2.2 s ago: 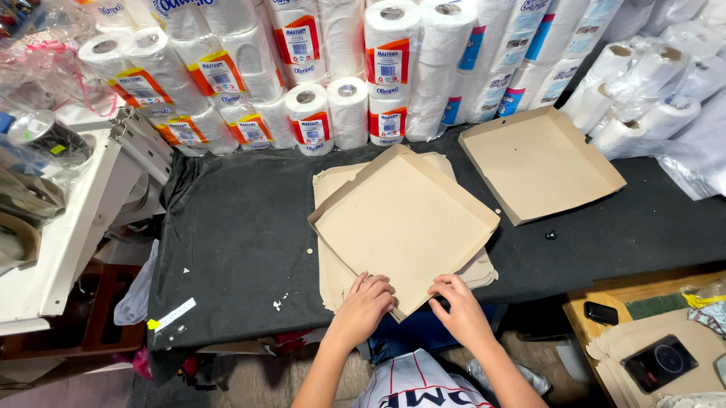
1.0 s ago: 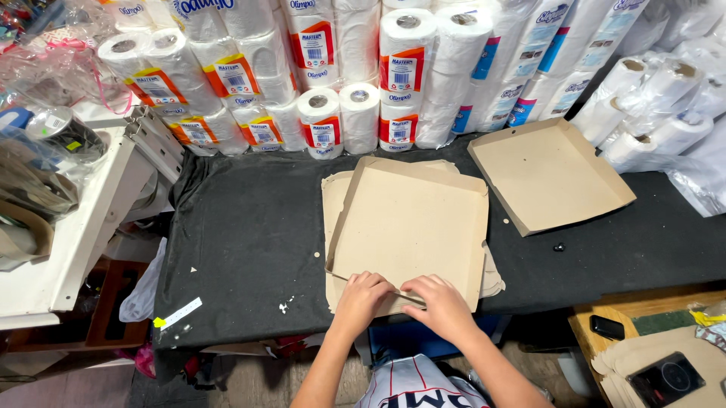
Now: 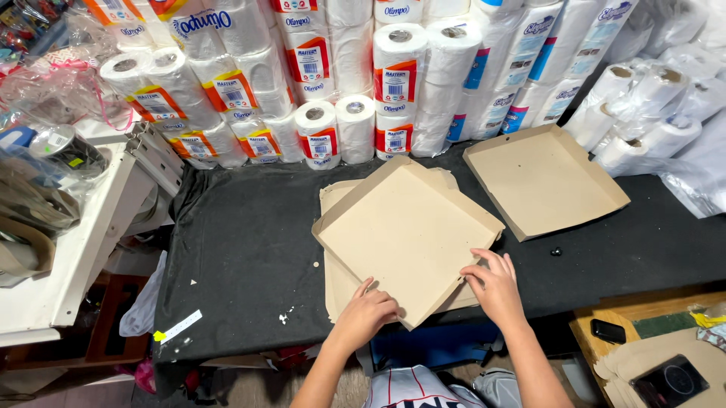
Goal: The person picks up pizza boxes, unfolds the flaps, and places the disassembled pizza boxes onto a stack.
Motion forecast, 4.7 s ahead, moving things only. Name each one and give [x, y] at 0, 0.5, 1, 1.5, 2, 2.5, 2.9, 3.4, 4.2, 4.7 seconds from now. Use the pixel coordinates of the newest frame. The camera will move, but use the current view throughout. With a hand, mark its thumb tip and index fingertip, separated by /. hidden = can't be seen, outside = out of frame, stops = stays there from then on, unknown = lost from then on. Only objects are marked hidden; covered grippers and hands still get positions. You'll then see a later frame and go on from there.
brown cardboard pizza box: [407, 240] [412, 235] [411, 233] [410, 236] [413, 240] [437, 244] [420, 219] [418, 191] [404, 236] [412, 232]
left hand: [398, 315]/[395, 317] [414, 309]/[408, 312] [406, 314]/[393, 301] [355, 286]/[358, 288] [351, 291]/[344, 293] [341, 288]/[317, 263] [337, 267]/[315, 236] [343, 265]/[334, 251] [347, 282]/[333, 285] [340, 266]/[317, 270]
right hand: [467, 276]/[462, 277] [424, 315]/[425, 307] [425, 325]/[431, 328] [476, 314]/[467, 294] [504, 270]/[496, 264] [514, 230]/[522, 221] [476, 231]/[493, 216] [478, 230]/[486, 226] [466, 245]/[478, 243] [476, 249]/[487, 241]

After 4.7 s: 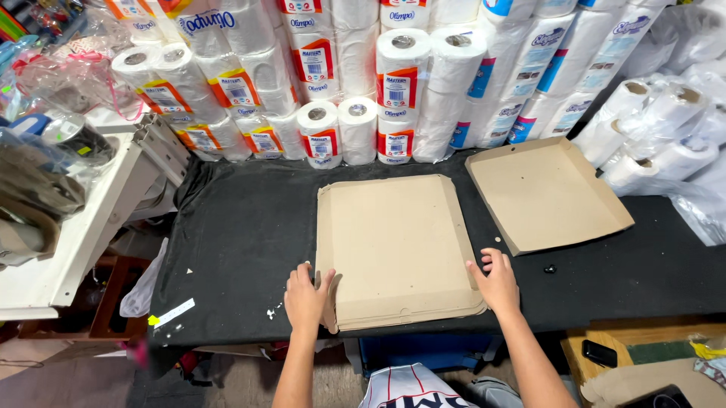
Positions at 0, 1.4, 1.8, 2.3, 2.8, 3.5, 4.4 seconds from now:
brown cardboard pizza box: [396, 247] [331, 287] stops
brown cardboard pizza box: [548, 195] [563, 185] [507, 187] [388, 248] [365, 264] [391, 262] [391, 257]
left hand: [332, 269]/[311, 270] [517, 254]/[508, 253] [489, 288]/[490, 288] [436, 315]/[445, 310] [419, 308]/[423, 307] [349, 347]/[355, 326] [371, 324]/[377, 326]
right hand: [470, 262]/[483, 254] [517, 265]/[518, 268] [494, 298]/[488, 297] [453, 315]/[451, 316] [434, 315]/[435, 311] [483, 282]/[485, 288] [472, 289]/[466, 275]

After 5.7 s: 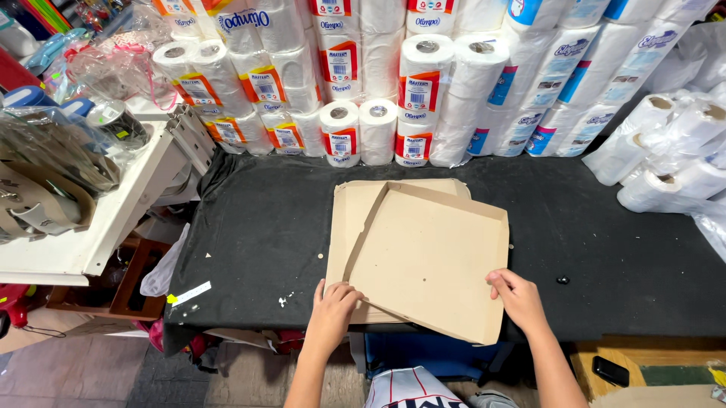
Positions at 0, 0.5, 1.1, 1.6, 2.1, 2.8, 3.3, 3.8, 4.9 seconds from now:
brown cardboard pizza box: [425, 260] [414, 250] [426, 241] [428, 239] [429, 242] [424, 254] [419, 249] [432, 249] [430, 249]
left hand: [348, 305]/[361, 300] [372, 317]/[387, 313] [383, 313]/[393, 310] [390, 311]/[403, 312] [404, 317]/[399, 308] [400, 306]/[398, 310] [420, 309]/[413, 313] [401, 325]/[396, 324] [371, 308]/[377, 302]
right hand: [494, 274]/[486, 285] [473, 264]/[467, 258] [426, 313]/[419, 307] [436, 314]/[430, 308] [452, 309]/[448, 310] [464, 305]/[460, 304] [421, 331]/[417, 306] [484, 286]/[482, 289] [497, 278]/[490, 278]

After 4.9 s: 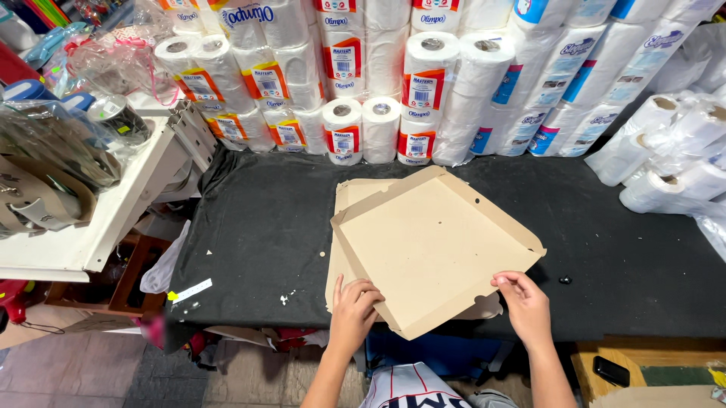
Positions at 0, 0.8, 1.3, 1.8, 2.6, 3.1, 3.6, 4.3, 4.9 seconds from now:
brown cardboard pizza box: [433, 249] [424, 259] [425, 232] [429, 201] [409, 242] stops
left hand: [373, 308]/[380, 301] [321, 276]/[313, 278] [354, 272]/[343, 261] [342, 274]/[327, 274] [352, 277]/[332, 277] [362, 289]/[345, 267] [379, 298]/[370, 276] [377, 299]/[370, 279] [367, 299]/[362, 279]
right hand: [500, 279]/[493, 279] [495, 277]/[523, 232] [468, 281]/[487, 255] [498, 270]/[509, 263] [472, 264]/[488, 261] [464, 280]/[472, 260] [465, 281]/[467, 262] [466, 284]/[469, 264] [481, 288]/[487, 268]

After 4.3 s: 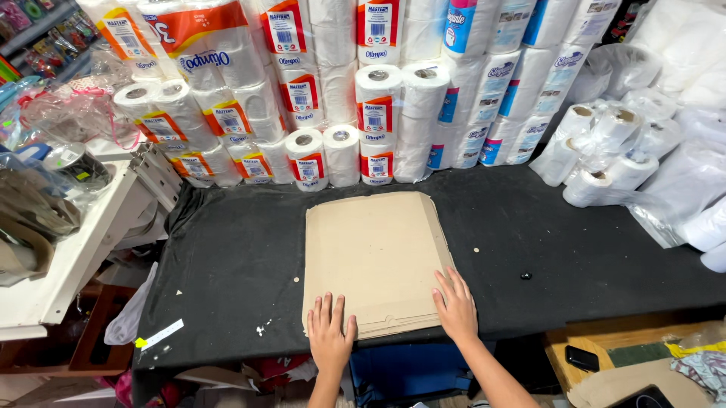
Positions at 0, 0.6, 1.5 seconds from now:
left hand: [351, 316]/[343, 297] [340, 316]/[334, 298] [269, 342]/[327, 275]
right hand: [434, 290]/[434, 271] [445, 291]/[450, 272] [522, 292]/[467, 259]

